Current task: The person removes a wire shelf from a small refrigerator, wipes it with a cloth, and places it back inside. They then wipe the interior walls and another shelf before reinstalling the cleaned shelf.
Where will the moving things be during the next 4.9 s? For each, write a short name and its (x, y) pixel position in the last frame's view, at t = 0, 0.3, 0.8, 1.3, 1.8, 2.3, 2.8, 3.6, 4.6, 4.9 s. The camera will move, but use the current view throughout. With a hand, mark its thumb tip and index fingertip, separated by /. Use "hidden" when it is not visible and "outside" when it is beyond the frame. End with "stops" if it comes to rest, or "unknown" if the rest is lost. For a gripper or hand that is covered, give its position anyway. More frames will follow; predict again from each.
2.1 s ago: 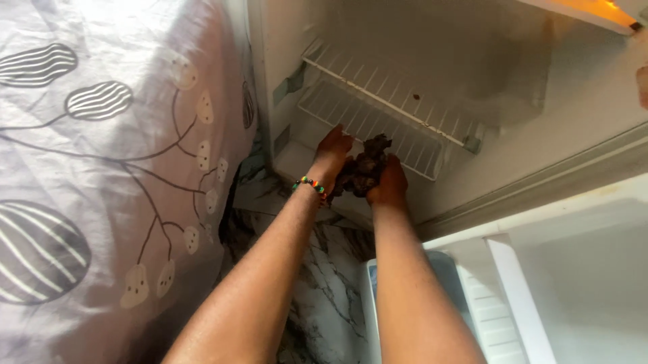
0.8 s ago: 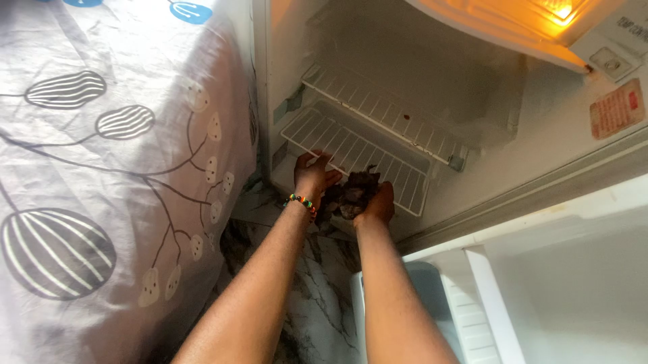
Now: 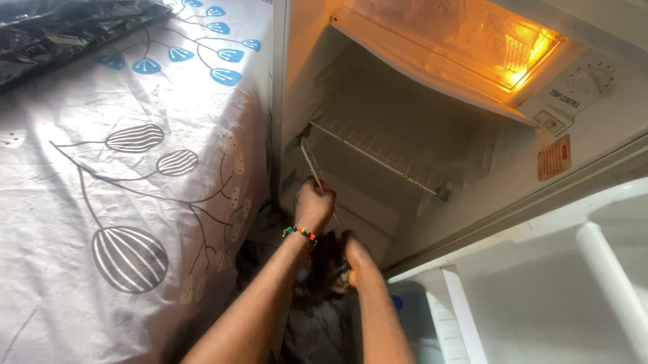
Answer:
white wire shelf: (326, 198) (325, 211) (295, 219) (292, 207) (288, 207) (291, 208) (299, 206) (291, 210) (307, 209) (300, 220)
dark patterned cloth: (324, 268) (349, 251) (300, 201) (314, 182) (300, 187) (310, 194) (330, 215) (301, 168) (318, 165) (300, 179)
left hand: (328, 187)/(324, 184) (313, 203)/(311, 185) (273, 218)/(286, 179) (260, 196)/(283, 176) (237, 191)/(268, 164) (238, 195)/(266, 165) (236, 189)/(263, 160) (259, 191)/(279, 166) (301, 202)/(322, 214) (260, 198)/(313, 209)
right hand: (348, 231)/(334, 238) (361, 206)/(353, 209) (303, 198)/(310, 178) (316, 185)/(320, 180) (301, 186)/(310, 181) (319, 192)/(322, 190) (343, 194)/(354, 193) (303, 172)/(306, 173) (318, 167)/(317, 166) (300, 174)/(303, 176)

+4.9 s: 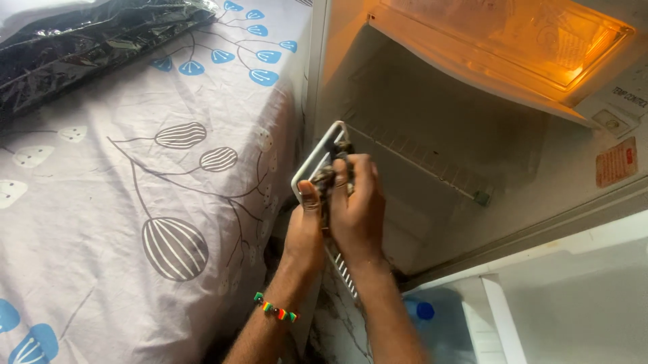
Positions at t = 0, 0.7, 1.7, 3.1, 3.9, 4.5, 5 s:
white wire shelf: (334, 210) (344, 219) (309, 203) (325, 206) (320, 210) (336, 211) (346, 209)
dark patterned cloth: (333, 172) (376, 183) (334, 231) (331, 182) (321, 189) (347, 194) (363, 207)
left hand: (298, 189)/(344, 202) (298, 187)/(347, 180) (284, 183)/(293, 173) (289, 169)/(305, 146) (292, 176)/(316, 163) (303, 187)/(310, 152) (325, 197)/(340, 161)
right hand: (334, 167)/(336, 169) (383, 176)/(388, 166) (334, 251)/(322, 230) (322, 173)/(324, 169) (310, 195)/(313, 192) (349, 181)/(356, 168) (369, 172)/(361, 167)

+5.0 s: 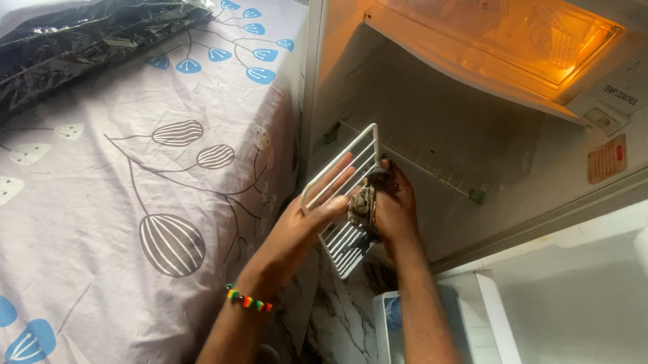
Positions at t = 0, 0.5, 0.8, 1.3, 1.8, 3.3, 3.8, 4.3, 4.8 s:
white wire shelf: (348, 207) (312, 192) (322, 197) (321, 194) (328, 203) (296, 184) (291, 180) stops
dark patterned cloth: (364, 206) (308, 170) (342, 174) (325, 170) (358, 195) (321, 194) (320, 202) (327, 200) (334, 210)
left hand: (330, 195)/(343, 159) (289, 175)/(315, 170) (288, 171)/(308, 145) (275, 169)/(300, 142) (278, 165)/(300, 142) (272, 173)/(293, 143) (266, 173)/(288, 142) (263, 170)/(285, 139) (263, 172)/(281, 140)
right hand: (372, 171)/(363, 166) (311, 187)/(310, 189) (337, 186)/(341, 186) (325, 191)/(340, 176) (363, 176)/(360, 182) (319, 208)/(328, 197) (321, 205)/(330, 200) (328, 203)/(336, 205) (338, 209)/(347, 209)

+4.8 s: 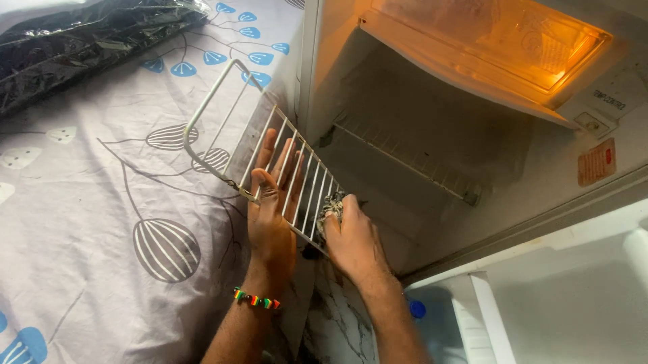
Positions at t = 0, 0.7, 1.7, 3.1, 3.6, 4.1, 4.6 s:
white wire shelf: (289, 178) (299, 180) (286, 170) (270, 153) (272, 159) (278, 165) (283, 170)
dark patterned cloth: (332, 211) (370, 203) (352, 200) (330, 232) (343, 213) (357, 190) (315, 199)
left hand: (261, 174)/(279, 142) (300, 183)/(289, 152) (280, 186)/(299, 149) (262, 179)/(277, 140) (266, 182)/(281, 142) (269, 176)/(288, 142) (277, 176)/(298, 147)
right hand: (336, 211)/(345, 211) (375, 199)/(379, 199) (352, 188)/(355, 194) (334, 217)/(340, 220) (355, 202)/(363, 205) (359, 186)/(365, 188) (310, 190)/(315, 183)

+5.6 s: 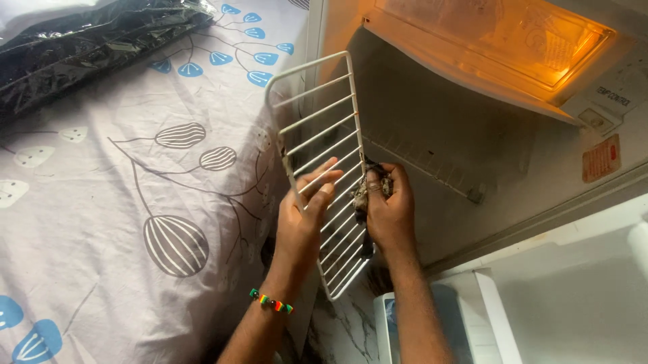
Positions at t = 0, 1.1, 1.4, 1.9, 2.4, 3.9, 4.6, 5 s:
white wire shelf: (326, 182) (334, 199) (334, 203) (324, 196) (342, 196) (332, 213) (356, 216) (367, 224)
dark patterned cloth: (370, 194) (369, 198) (371, 210) (360, 221) (394, 214) (346, 214) (416, 213) (433, 220)
left hand: (323, 184)/(337, 169) (312, 188)/(335, 179) (316, 188)/(338, 178) (302, 184)/(327, 172) (318, 183)/(291, 144) (321, 185)/(322, 193) (281, 177)/(298, 191) (284, 198)/(304, 187)
right hand: (370, 171)/(370, 170) (381, 176)/(371, 185) (384, 176)/(376, 181) (374, 190)/(372, 192) (400, 184)/(397, 189) (354, 177)/(352, 185) (454, 193)/(448, 187) (482, 196)/(468, 196)

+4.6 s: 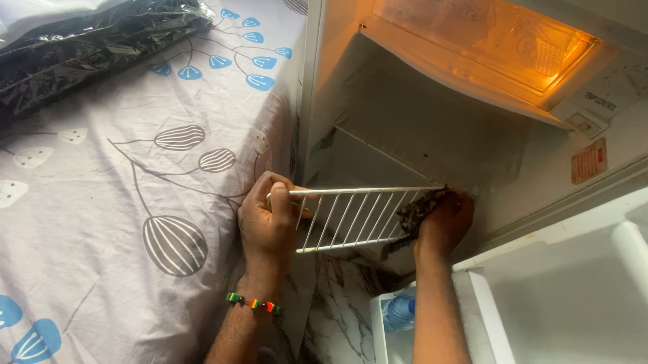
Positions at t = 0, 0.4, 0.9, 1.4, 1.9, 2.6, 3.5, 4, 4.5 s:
white wire shelf: (356, 217) (368, 226) (369, 233) (356, 206) (351, 210) (354, 201) (331, 200) (346, 208) (313, 188)
dark patterned cloth: (417, 214) (434, 221) (421, 214) (400, 201) (367, 172) (385, 168) (357, 184) (377, 177) (359, 218)
left hand: (280, 179)/(298, 193) (284, 200)/(304, 190) (338, 236)/(341, 227) (344, 229)/(362, 187) (351, 231)/(365, 208) (333, 223)/(350, 185) (316, 186)/(323, 156) (320, 188)/(326, 155) (290, 175)/(298, 146)
right hand: (454, 194)/(448, 188) (482, 197)/(469, 197) (467, 177)/(451, 199) (448, 147)/(442, 152) (338, 161)/(352, 160) (398, 148)/(379, 150) (379, 159)/(362, 161) (398, 150)/(382, 156) (373, 191)/(356, 200)

